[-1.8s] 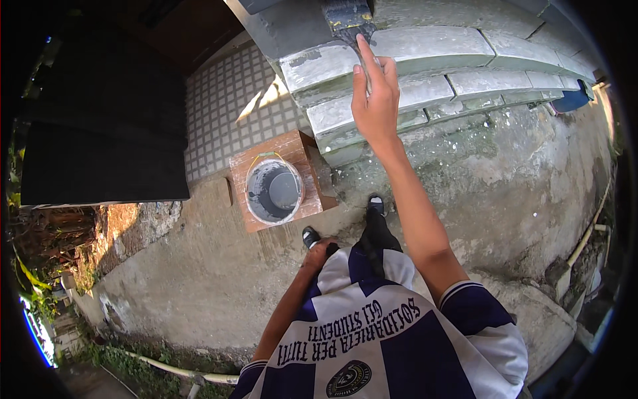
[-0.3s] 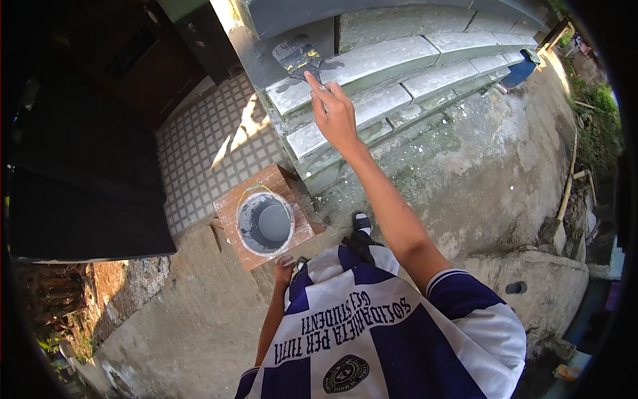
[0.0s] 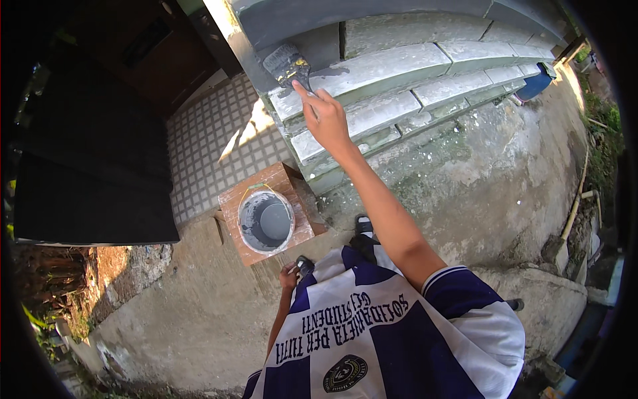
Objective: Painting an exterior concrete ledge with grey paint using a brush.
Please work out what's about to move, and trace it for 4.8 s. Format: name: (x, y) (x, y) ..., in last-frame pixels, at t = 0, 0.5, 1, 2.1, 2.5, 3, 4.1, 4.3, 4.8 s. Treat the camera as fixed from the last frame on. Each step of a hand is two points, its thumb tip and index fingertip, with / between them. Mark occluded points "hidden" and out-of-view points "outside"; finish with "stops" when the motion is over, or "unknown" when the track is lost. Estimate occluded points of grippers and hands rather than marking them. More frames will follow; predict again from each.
wide paint brush: (292, 72) (326, 61) (332, 60) (317, 79) (275, 96) (306, 77) (311, 77) (315, 71) (329, 58)
left hand: (298, 268)/(295, 263) (294, 277)/(294, 282) (283, 279)/(282, 277) (281, 280)/(279, 280) (290, 279)/(289, 277) (287, 282)/(285, 281) (277, 288)/(277, 287) (269, 289)/(269, 287) (252, 293)/(251, 292)
right hand: (309, 101)/(300, 81) (335, 86)/(333, 72) (344, 81)/(344, 69) (315, 104)/(322, 85) (289, 118)/(287, 103) (316, 96)/(311, 90) (307, 106)/(315, 90) (309, 95)/(319, 80) (315, 81)/(323, 71)

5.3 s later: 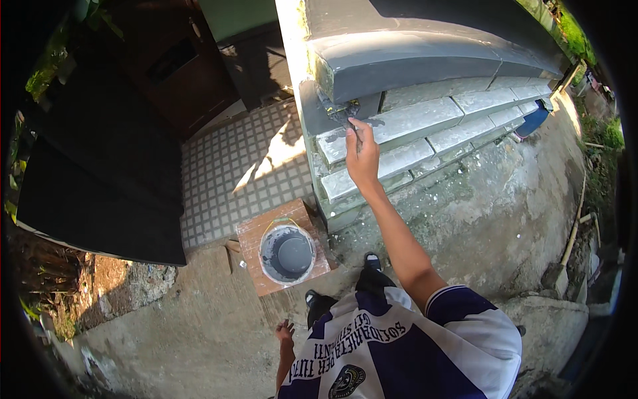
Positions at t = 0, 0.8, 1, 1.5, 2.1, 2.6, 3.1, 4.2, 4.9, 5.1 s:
wide paint brush: (344, 113) (363, 123) (365, 107) (352, 120) (358, 111) (340, 140) (346, 129) (378, 131) (392, 111) (367, 112)
left hand: (287, 321)/(284, 322) (318, 317)/(317, 317) (311, 317)/(311, 320) (293, 313)/(295, 311) (295, 318)/(295, 315) (295, 323)/(296, 322) (295, 320)/(296, 318) (303, 322)/(303, 320) (299, 319)/(300, 316) (297, 321)/(298, 318)
right hand: (348, 139)/(350, 129) (370, 146)/(370, 140) (372, 124)/(372, 117) (355, 141)/(355, 137) (361, 119)/(361, 113) (349, 151)/(352, 155) (360, 144)/(364, 151) (391, 138)/(392, 148) (400, 129)/(402, 139) (379, 128)/(384, 140)

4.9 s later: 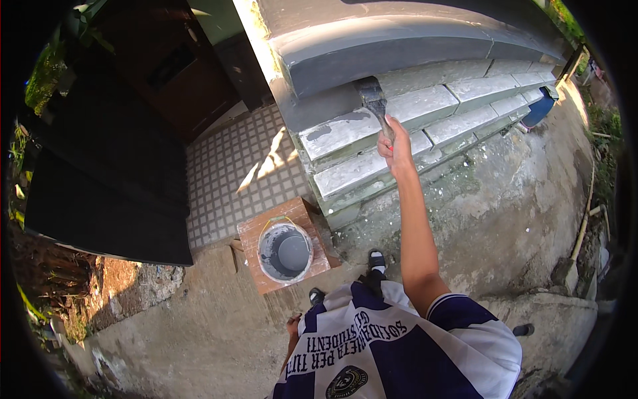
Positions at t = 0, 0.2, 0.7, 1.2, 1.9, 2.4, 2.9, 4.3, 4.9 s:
wide paint brush: (375, 101) (348, 104) (363, 116) (365, 120) (384, 95) (386, 111) (392, 84) (391, 103) (396, 102)
left hand: (299, 316)/(300, 313) (296, 318)/(297, 315) (300, 318)/(300, 317) (294, 316)/(295, 315) (292, 330)/(292, 328) (293, 311)/(294, 309) (291, 302)/(293, 299) (289, 309)/(290, 307) (286, 313)/(286, 312)
right hand: (385, 118)/(388, 130) (362, 119)/(368, 132) (367, 133)/(373, 126) (368, 135)/(366, 130) (392, 116)/(389, 115) (395, 122)/(392, 128) (401, 95)/(392, 100) (401, 113)/(395, 122) (404, 123)/(405, 111)

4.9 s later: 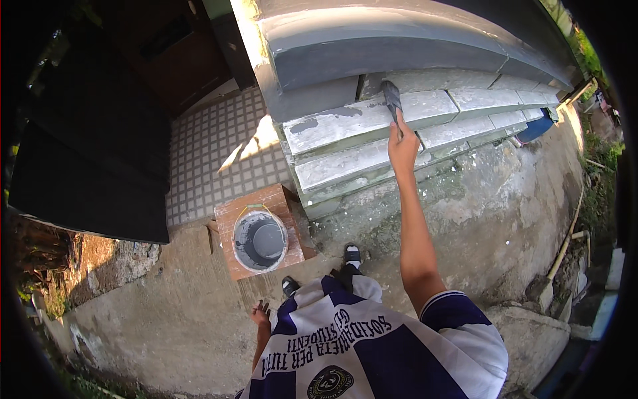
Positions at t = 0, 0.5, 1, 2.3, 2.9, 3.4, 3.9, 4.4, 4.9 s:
wide paint brush: (393, 101) (402, 89) (401, 82) (412, 78) (376, 82) (397, 88) (392, 90) (400, 86) (392, 93)
left hand: (258, 302)/(258, 300) (265, 302)/(266, 300) (269, 282)/(269, 279) (269, 288)/(270, 286) (270, 299)/(271, 297) (269, 304)/(269, 306) (263, 296)/(264, 295) (269, 297)/(270, 296) (275, 292)/(276, 291)
right hand: (399, 124)/(402, 112) (403, 114)/(406, 99) (399, 103)/(404, 90) (409, 94)/(414, 85) (381, 104)/(382, 92) (399, 110)/(401, 98) (394, 114)/(396, 102) (401, 108)/(402, 97) (398, 119)/(397, 109)

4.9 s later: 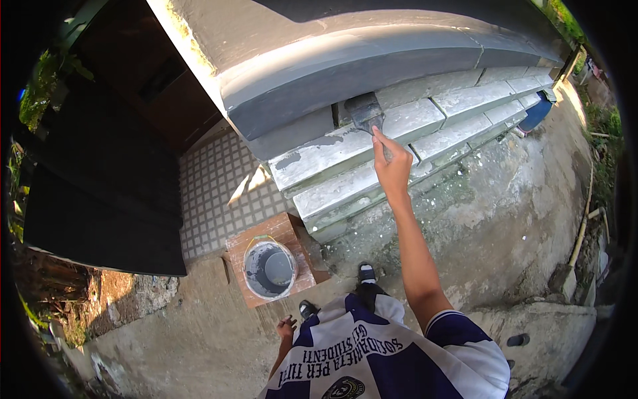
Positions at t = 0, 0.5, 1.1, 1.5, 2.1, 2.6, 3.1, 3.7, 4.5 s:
wide paint brush: (368, 116) (358, 117) (376, 122) (375, 98) (393, 91) (397, 91) (388, 112) (361, 124) (388, 168)
right hand: (378, 141)/(376, 131) (367, 137)/(366, 128) (388, 138)/(389, 132) (391, 109)/(394, 107) (400, 102)/(401, 98) (402, 106)/(402, 102) (388, 135)/(395, 129) (376, 147)/(381, 136) (388, 196)/(395, 188)

